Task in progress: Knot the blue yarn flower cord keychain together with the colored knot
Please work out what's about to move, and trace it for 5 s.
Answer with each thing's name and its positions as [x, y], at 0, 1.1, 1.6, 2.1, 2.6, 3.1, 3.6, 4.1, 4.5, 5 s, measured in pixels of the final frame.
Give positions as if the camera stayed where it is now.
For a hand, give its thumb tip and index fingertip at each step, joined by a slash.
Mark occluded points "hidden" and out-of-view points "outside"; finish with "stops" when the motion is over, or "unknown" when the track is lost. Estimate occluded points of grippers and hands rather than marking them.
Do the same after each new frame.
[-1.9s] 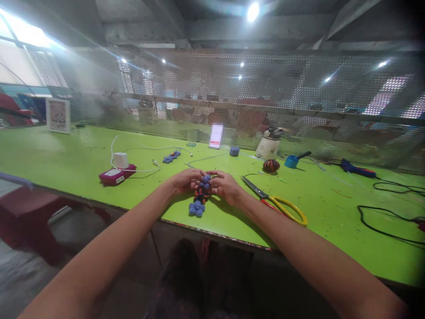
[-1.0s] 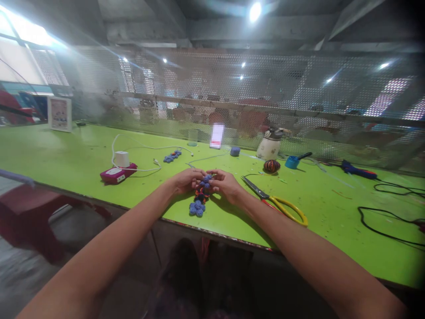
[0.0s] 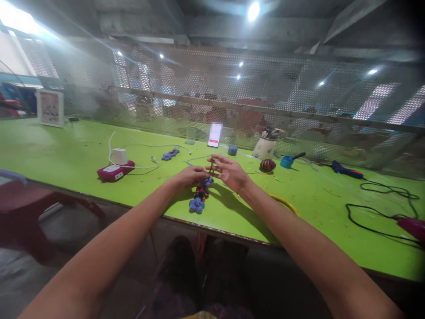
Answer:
left hand: [211, 177]/[209, 178] [208, 177]/[211, 178] [203, 177]/[204, 179] [206, 181]/[207, 183] [221, 169]/[221, 169] [220, 163]/[221, 164] [221, 165]/[222, 162] [224, 165]/[223, 166] [222, 161]/[223, 171] [221, 167]/[219, 171]
right hand: [215, 163]/[213, 157] [226, 124]/[220, 122] [222, 160]/[218, 161] [215, 175]/[211, 176] [220, 163]/[214, 163] [220, 159]/[220, 169] [221, 167]/[217, 161] [232, 161]/[232, 166] [228, 154]/[229, 159] [232, 154]/[236, 159]

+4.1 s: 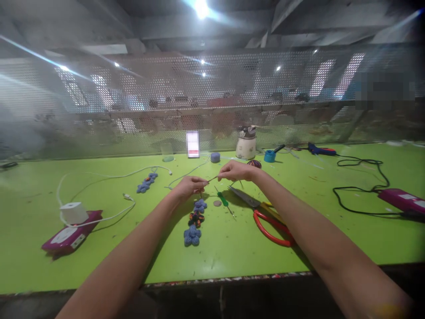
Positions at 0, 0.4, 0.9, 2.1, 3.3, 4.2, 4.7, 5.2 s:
left hand: [210, 184]/[209, 185] [207, 179]/[211, 189] [207, 185]/[207, 190] [201, 184]/[202, 187] [206, 189]/[208, 193] [207, 190]/[207, 195] [205, 188]/[208, 190] [201, 186]/[205, 188]
right hand: [217, 178]/[219, 182] [212, 171]/[214, 176] [215, 169]/[221, 173] [202, 187]/[197, 183] [203, 179]/[202, 180] [207, 185]/[205, 189] [206, 184]/[204, 187] [206, 183]/[205, 184]

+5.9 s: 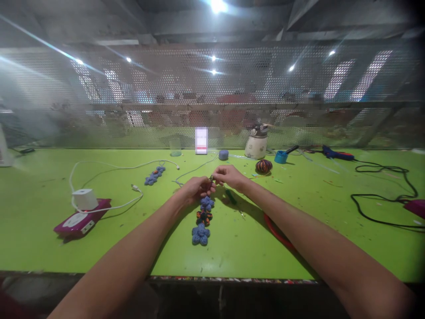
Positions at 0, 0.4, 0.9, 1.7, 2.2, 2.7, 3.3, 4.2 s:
blue yarn flower keychain with multicolored knot and cord: [204, 216] [204, 216] [204, 217] [204, 218] [204, 218] [204, 217] [203, 215] [198, 208]
left hand: [211, 184]/[215, 187] [212, 185]/[215, 186] [214, 187]/[216, 189] [216, 193]/[216, 193] [205, 176]/[207, 176] [214, 171]/[215, 172] [215, 165]/[212, 168] [197, 189]/[211, 193]
right hand: [211, 177]/[215, 179] [210, 180]/[215, 181] [212, 176]/[217, 177] [212, 168]/[219, 170] [211, 167]/[217, 168] [205, 160]/[211, 161] [211, 159]/[209, 166] [203, 136]/[208, 139]

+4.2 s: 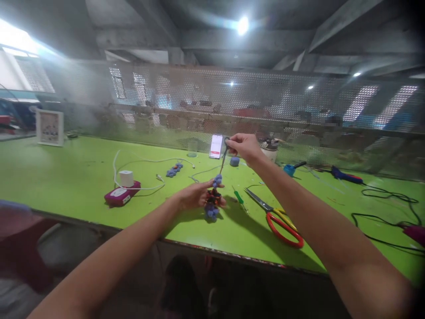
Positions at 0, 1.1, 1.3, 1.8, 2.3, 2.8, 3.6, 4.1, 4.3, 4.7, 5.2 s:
blue yarn flower keychain with multicolored knot and cord: [213, 198] [181, 174] [183, 174] [188, 171] [184, 178] [181, 175] [185, 172] stops
left hand: [215, 182]/[224, 189] [185, 173]/[186, 173] [185, 174]/[185, 173] [187, 173]/[189, 172] [185, 175]/[183, 172] [179, 174]/[178, 174] [187, 177]/[186, 175] [181, 181]/[184, 179] stops
right hand: [224, 142]/[228, 144] [189, 150]/[192, 150] unknown

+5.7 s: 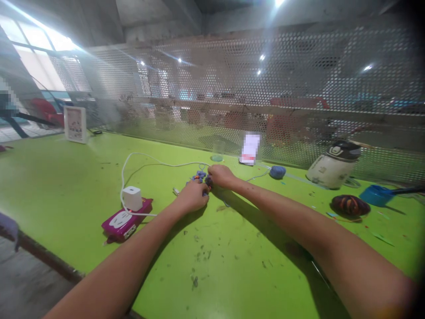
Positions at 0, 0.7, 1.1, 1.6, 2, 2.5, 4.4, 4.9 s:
left hand: [208, 195]/[208, 195] [215, 197]/[214, 188] [215, 197]/[213, 188] [215, 193]/[214, 188] [202, 180]/[206, 181] unknown
right hand: [208, 177]/[209, 174] [227, 175]/[227, 171] [219, 162]/[220, 159] [221, 165]/[221, 161] [246, 176]/[240, 177] [290, 257]/[272, 256] [284, 266]/[268, 266] [280, 265]/[265, 261]

